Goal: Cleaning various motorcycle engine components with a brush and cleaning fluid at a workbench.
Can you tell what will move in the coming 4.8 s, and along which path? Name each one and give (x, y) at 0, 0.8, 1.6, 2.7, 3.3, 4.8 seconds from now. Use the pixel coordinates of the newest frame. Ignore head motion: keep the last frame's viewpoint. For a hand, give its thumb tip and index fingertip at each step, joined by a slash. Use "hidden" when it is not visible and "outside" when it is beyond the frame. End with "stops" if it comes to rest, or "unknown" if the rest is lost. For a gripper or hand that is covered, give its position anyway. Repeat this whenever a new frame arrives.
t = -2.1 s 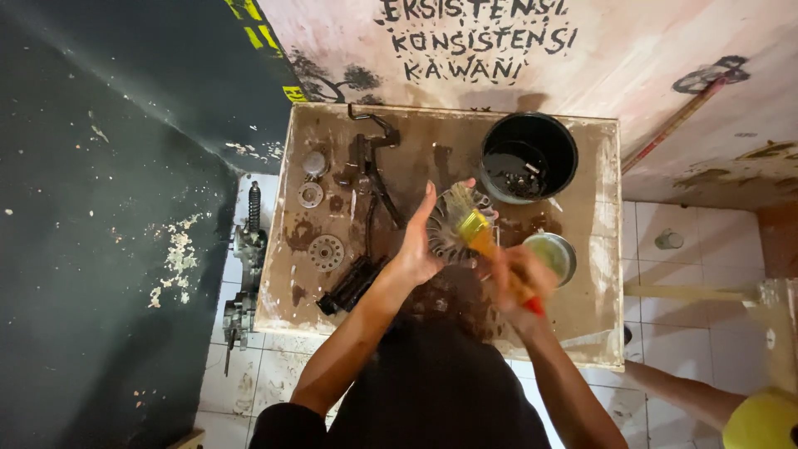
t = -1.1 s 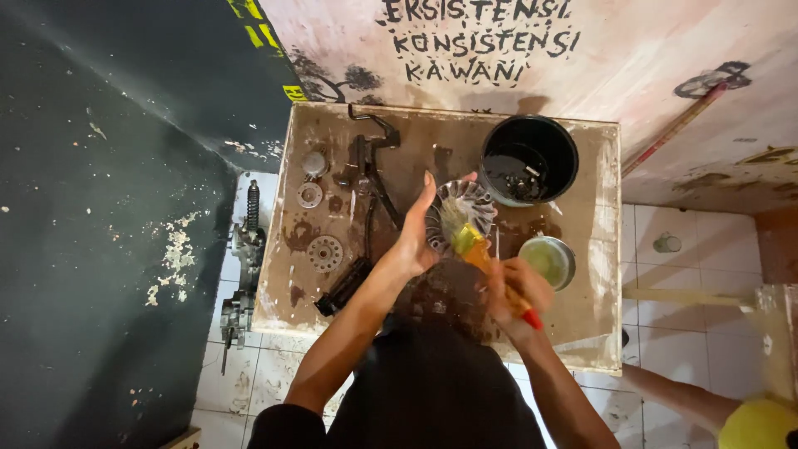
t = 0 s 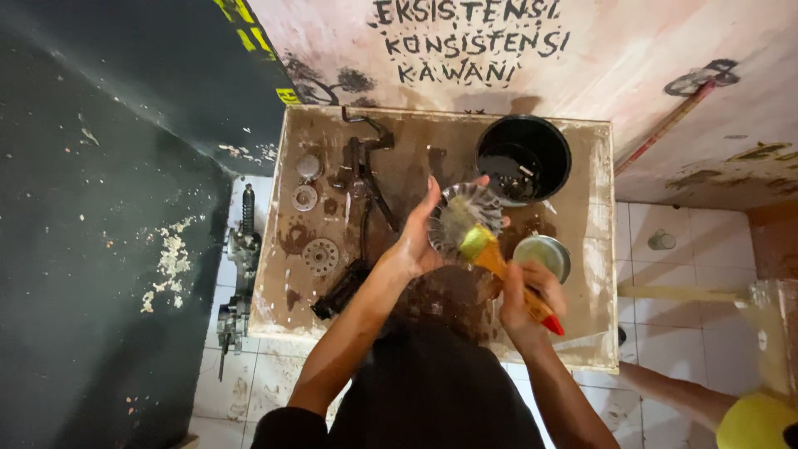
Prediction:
round finned metal pulley plate: (465, 222) (470, 234) (466, 233) (460, 224) (452, 205) (445, 224)
orange paintbrush with red tip: (495, 262) (505, 247) (493, 251) (484, 261) (487, 247) (474, 265)
left hand: (428, 176)/(488, 179) (441, 186)/(494, 192) (427, 179)/(493, 198) (417, 171)/(493, 185) (397, 169)/(468, 159) (406, 187)/(464, 188)
right hand: (510, 264)/(516, 277) (522, 254)/(515, 257) (513, 257)/(510, 260) (497, 263)/(504, 272) (501, 247)/(498, 258) (486, 268)/(491, 278)

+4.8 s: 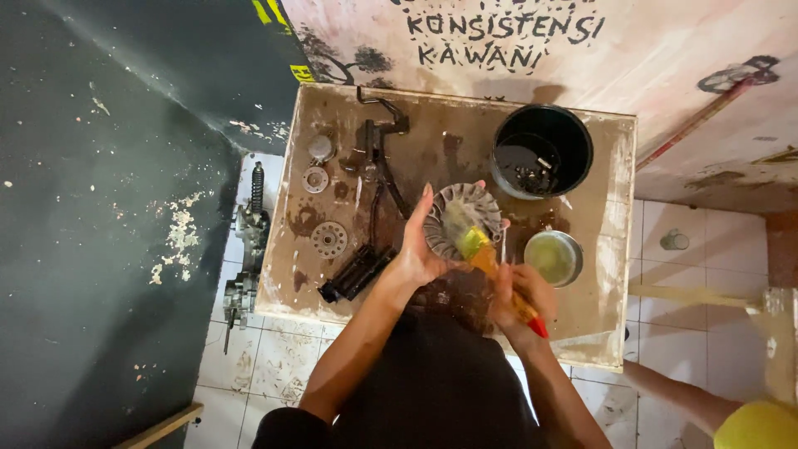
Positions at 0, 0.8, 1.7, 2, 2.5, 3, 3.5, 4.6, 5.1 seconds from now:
round finned metal pulley plate: (463, 222) (463, 221) (463, 208) (459, 209) (446, 227) (465, 250) (469, 237) (469, 205) (462, 198)
orange paintbrush with red tip: (490, 266) (508, 244) (488, 256) (488, 251) (555, 259) (553, 275) (572, 277) (483, 250) (494, 247)
left hand: (425, 181)/(485, 185) (420, 184)/(480, 203) (429, 167)/(484, 174) (430, 168)/(487, 180) (424, 193)/(471, 217) (451, 218)/(486, 239) (450, 204)/(492, 225) (437, 176)/(487, 176) (428, 175)/(473, 162)
right hand: (502, 269)/(506, 280) (514, 255)/(516, 264) (500, 255)/(505, 267) (500, 247)/(505, 261) (569, 262)/(568, 270) (558, 267)/(561, 277) (589, 285)/(578, 288) (496, 249)/(496, 258) (513, 248)/(504, 262)

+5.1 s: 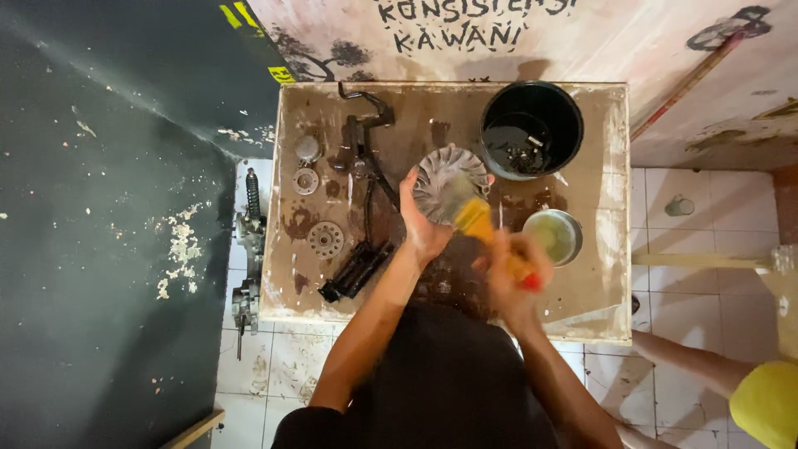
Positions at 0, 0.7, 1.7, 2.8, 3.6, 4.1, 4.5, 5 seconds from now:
round finned metal pulley plate: (449, 186) (444, 182) (445, 187) (455, 196) stops
orange paintbrush with red tip: (486, 232) (483, 239) (500, 224) (505, 223) (483, 241) (494, 219) (479, 231) (515, 221)
left hand: (411, 167)/(456, 147) (403, 166)/(446, 143) (403, 173)/(446, 148) (417, 181)/(463, 160) (416, 181)/(454, 155) (420, 195)/(449, 161) (419, 186)/(455, 150) (415, 185)/(443, 156)
right hand: (506, 231)/(498, 246) (491, 241)/(492, 251) (502, 232)/(501, 243) (499, 230)/(498, 240) (487, 239)/(487, 252) (514, 220)/(510, 231) (496, 226)/(497, 238) (516, 227)/(519, 230)

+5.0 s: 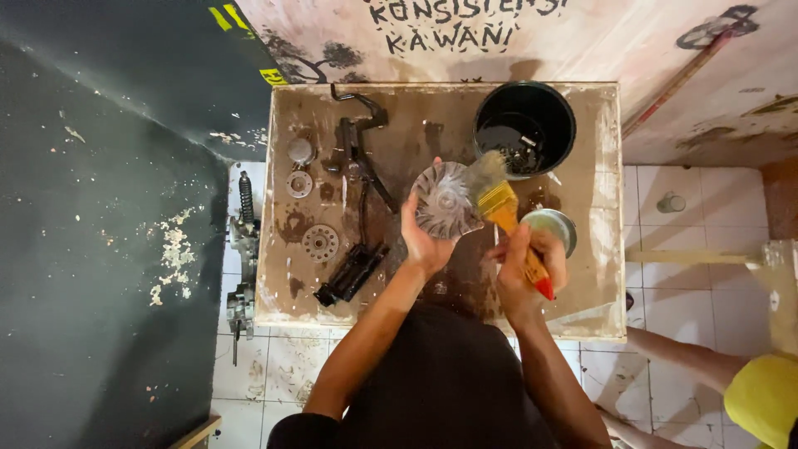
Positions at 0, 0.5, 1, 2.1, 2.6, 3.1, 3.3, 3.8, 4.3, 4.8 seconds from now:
round finned metal pulley plate: (448, 201) (445, 194) (444, 193) (443, 201) (438, 199) (439, 204) (433, 208) (441, 202) (439, 206) (445, 199)
orange paintbrush with red tip: (511, 224) (474, 234) (500, 226) (507, 219) (472, 237) (505, 223) (492, 243) (476, 238) (505, 222) (489, 232)
left hand: (411, 189)/(439, 160) (431, 196)/(433, 156) (423, 188)/(419, 158) (420, 204)/(425, 164) (413, 211)/(419, 164) (425, 224)/(434, 190) (424, 228)/(402, 183) (447, 223)/(456, 209) (391, 178)/(429, 158) (438, 216)/(429, 153)
right hand: (512, 230)/(515, 233) (485, 228)/(481, 237) (514, 231)/(514, 235) (526, 223)/(526, 227) (480, 236)/(481, 246) (530, 226)/(525, 230) (500, 244)/(500, 247) (494, 239)/(498, 242) (522, 221)/(523, 226) (501, 229)/(506, 240)

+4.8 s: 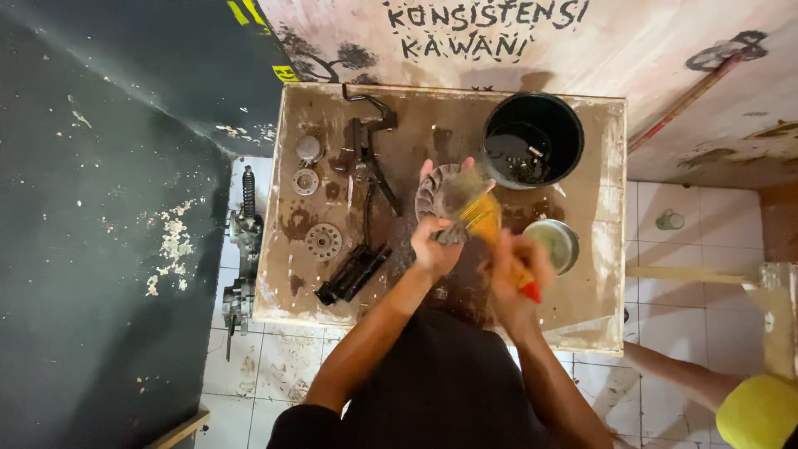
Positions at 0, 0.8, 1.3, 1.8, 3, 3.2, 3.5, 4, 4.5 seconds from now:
orange paintbrush with red tip: (494, 237) (496, 246) (505, 237) (505, 236) (490, 251) (503, 233) (499, 237) (519, 237) (511, 257)
left hand: (444, 219)/(438, 155) (438, 223)/(424, 167) (452, 223)/(457, 195) (394, 175)/(445, 149) (432, 221)/(430, 176) (433, 221)/(440, 187) (446, 224)/(429, 192) (417, 208)/(416, 158) (415, 195)/(425, 148)
right hand: (506, 234)/(511, 245) (500, 245)/(502, 247) (522, 239)/(517, 248) (517, 236)/(521, 249) (497, 248)/(496, 258) (519, 235)/(502, 244) (512, 241)/(502, 247) (523, 243)/(528, 238) (516, 262)/(514, 262)

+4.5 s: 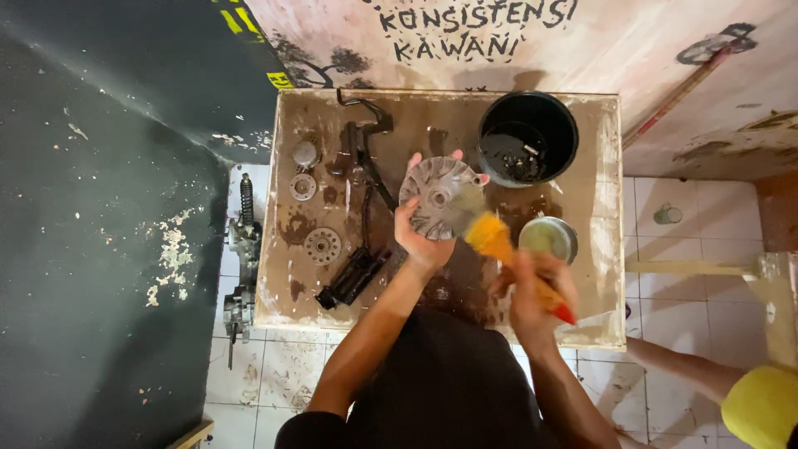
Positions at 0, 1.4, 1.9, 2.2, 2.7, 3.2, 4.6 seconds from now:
round finned metal pulley plate: (440, 197) (458, 201) (461, 210) (471, 226) (449, 207) (440, 199) (431, 206)
orange paintbrush with red tip: (509, 254) (484, 251) (498, 237) (499, 229) (485, 240) (472, 240) (523, 244)
left hand: (410, 196)/(418, 149) (414, 162)/(471, 153) (424, 166)/(474, 158) (432, 173)/(486, 175) (411, 171)/(460, 159) (400, 185)/(430, 156) (404, 194)/(417, 190)
right hand: (513, 259)/(511, 259) (484, 257)/(486, 267) (518, 239)/(511, 251) (517, 234)/(513, 241) (486, 241)/(487, 259) (485, 243)/(488, 257) (542, 238)/(543, 245)

